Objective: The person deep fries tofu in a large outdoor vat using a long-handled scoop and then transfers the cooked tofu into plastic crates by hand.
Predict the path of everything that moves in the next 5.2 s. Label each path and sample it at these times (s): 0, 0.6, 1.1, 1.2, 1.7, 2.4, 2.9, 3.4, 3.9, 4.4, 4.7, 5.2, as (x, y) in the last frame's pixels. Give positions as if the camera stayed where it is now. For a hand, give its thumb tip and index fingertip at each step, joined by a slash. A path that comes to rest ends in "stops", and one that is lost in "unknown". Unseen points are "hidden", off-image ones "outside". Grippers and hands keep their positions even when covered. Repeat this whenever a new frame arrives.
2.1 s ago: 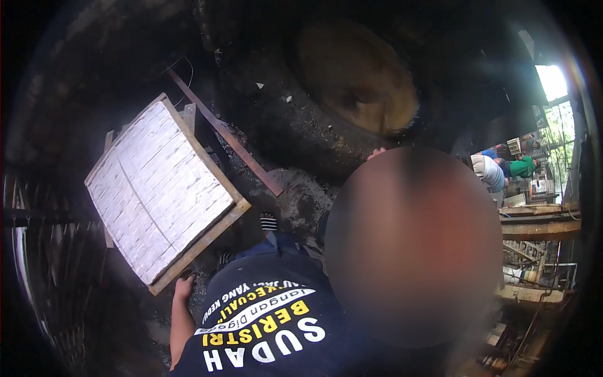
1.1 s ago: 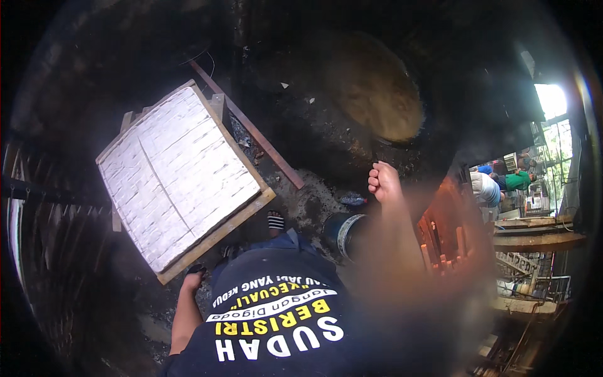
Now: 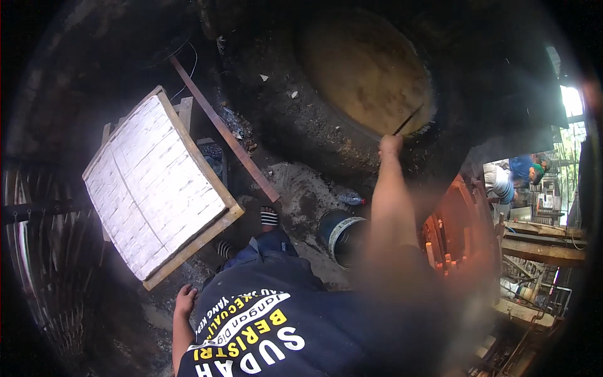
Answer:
metal ladle with dark handle: (406, 122) (352, 138) (344, 161) (348, 153) (420, 113) (359, 129) (342, 177) (404, 168) (392, 197) (358, 272) (349, 270) hidden
left hand: (195, 288)/(191, 281) (188, 272)/(187, 267) (184, 273)/(183, 269) (186, 271)/(185, 267) (193, 284)/(189, 278) (188, 283)/(189, 281) (179, 283)/(181, 277) (188, 280)/(188, 276) (204, 297)/(203, 291) (212, 287)/(209, 279) (215, 264)/(211, 252) (187, 296)/(184, 296)
right hand: (390, 137)/(395, 135) (343, 175)/(355, 166) (322, 209)/(333, 196) (331, 201)/(340, 188) (401, 126)/(405, 124) (346, 162)/(354, 154) (328, 218)/(342, 205) (376, 223)/(392, 204) (387, 226)/(390, 218) (346, 335)/(350, 329) (342, 308)/(343, 303) (339, 261)/(351, 251)

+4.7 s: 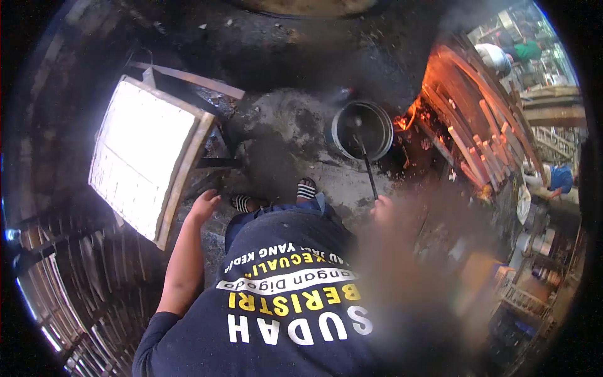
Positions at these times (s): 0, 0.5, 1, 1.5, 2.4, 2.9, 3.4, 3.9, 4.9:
long wooden-handled wire strainer: (177, 74) (177, 74) (177, 74) (133, 57) (112, 156) (228, 81) (315, 32) (309, 27) (306, 28)
left hand: (220, 198)/(216, 190) (216, 257)/(216, 260) (211, 233)/(213, 244) (138, 114)/(139, 111) (231, 306)/(226, 308) (223, 277)/(215, 270) (224, 198)/(226, 184) (240, 184)/(236, 174) (228, 154)/(233, 134)
right hand: (377, 205)/(377, 200) (342, 141)/(350, 126) (195, 84)/(200, 74) (146, 47)/(140, 65) (123, 195)/(130, 207) (202, 158)/(197, 150) (294, 40)/(299, 45) (289, 43)/(292, 46) (307, 18)/(311, 21)

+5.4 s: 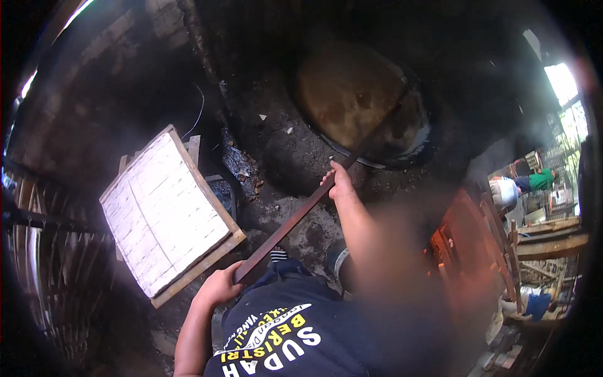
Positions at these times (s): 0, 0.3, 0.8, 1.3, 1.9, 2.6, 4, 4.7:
long wooden-handled wire strainer: (342, 170) (323, 171) (342, 199) (317, 197) (301, 163) (326, 164) (293, 225) (283, 235)
batch of golden fried tofu pieces: hidden hidden hidden hidden hidden hidden (336, 157) (332, 168)
left hand: (240, 286)/(244, 263) (232, 303)/(235, 277) (244, 303)/(253, 281) (180, 304)/(188, 269) (178, 286)/(197, 248) (270, 251)/(265, 227) (239, 313)/(235, 293) (235, 317)/(231, 298)
right hand: (332, 161)/(335, 170) (319, 159)/(320, 167) (351, 169)/(352, 174) (317, 178)/(314, 184) (307, 144)/(296, 148) (333, 172)/(319, 175) (312, 321)/(314, 316) (293, 308)/(298, 300)

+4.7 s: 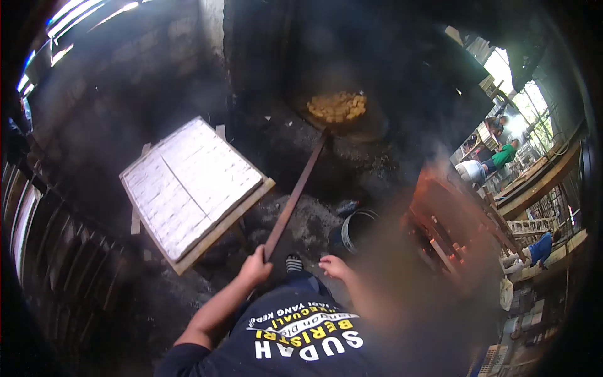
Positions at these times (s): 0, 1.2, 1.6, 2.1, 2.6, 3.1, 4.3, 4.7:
long wooden-handled wire strainer: (310, 165) (314, 174) (301, 176) (306, 175) (315, 164) (311, 159) (315, 163) (315, 162)
batch of golden fried tofu pieces: (337, 107) (354, 115) (341, 115) (349, 114) (357, 114) (354, 112) (360, 117) (359, 116)
left hand: (271, 265)/(265, 248) (265, 262)/(256, 250) (263, 263)/(254, 252) (261, 261)/(253, 251) (256, 261)/(250, 253) stops
right hand: (319, 264)/(321, 260) (325, 281)/(326, 280) (325, 278)/(326, 278) (323, 275)/(325, 278) (329, 288)/(330, 291) stops

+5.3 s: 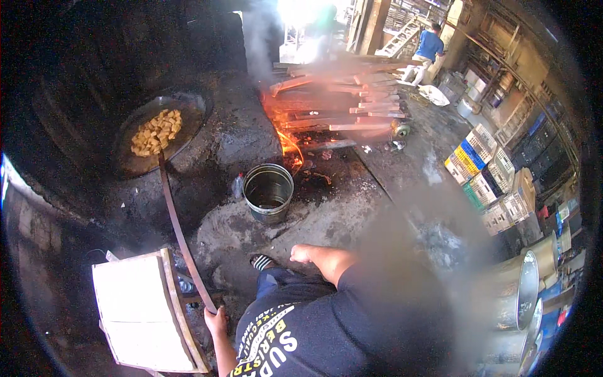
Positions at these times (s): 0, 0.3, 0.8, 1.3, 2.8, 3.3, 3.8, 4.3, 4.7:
long wooden-handled wire strainer: (170, 200) (171, 202) (171, 201) (169, 199) (171, 203) (173, 210) (173, 220) (172, 210) (174, 205)
batch of golden fried tofu pieces: (156, 133) (157, 133) (155, 133) (155, 133) (156, 134) (141, 144) (139, 152) (151, 135) (156, 130)
right hand: (290, 260)/(298, 262) (290, 260)/(297, 261) (287, 257)/(292, 258) (286, 260)/(291, 260) (284, 262)/(289, 261) (287, 260)/(289, 260) (274, 259)/(276, 258) (280, 257)/(284, 255) (277, 252)/(283, 251)

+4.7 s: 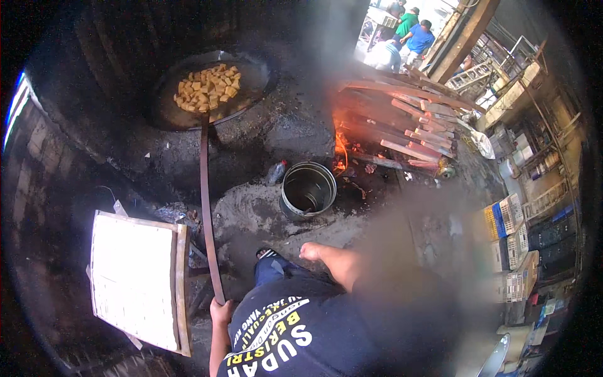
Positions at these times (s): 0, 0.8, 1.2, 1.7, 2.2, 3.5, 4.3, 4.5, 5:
long wooden-handled wire strainer: (204, 175) (212, 168) (210, 169) (276, 175) (416, 248) (483, 251) (505, 213) (505, 208) (506, 203)
batch of golden fried tofu pieces: (207, 89) (202, 89) (198, 92) (287, 92) (470, 196) (512, 264) (527, 212) (526, 204) (524, 195)
left hand: (229, 303)/(223, 300) (254, 309)/(237, 305) (261, 311)/(246, 307) (266, 347)/(254, 342) (281, 349)/(275, 341) (430, 197)/(430, 190) (470, 197)/(467, 191) (476, 197)/(473, 194) (482, 198)/(478, 196)
right hand: (298, 257)/(303, 258) (225, 191)/(218, 203) (205, 182)/(210, 195) (260, 228)/(265, 240) (387, 261)/(382, 271) (472, 242)/(469, 239) (495, 208)/(495, 209) (495, 206)/(495, 207) (496, 202)/(494, 204)

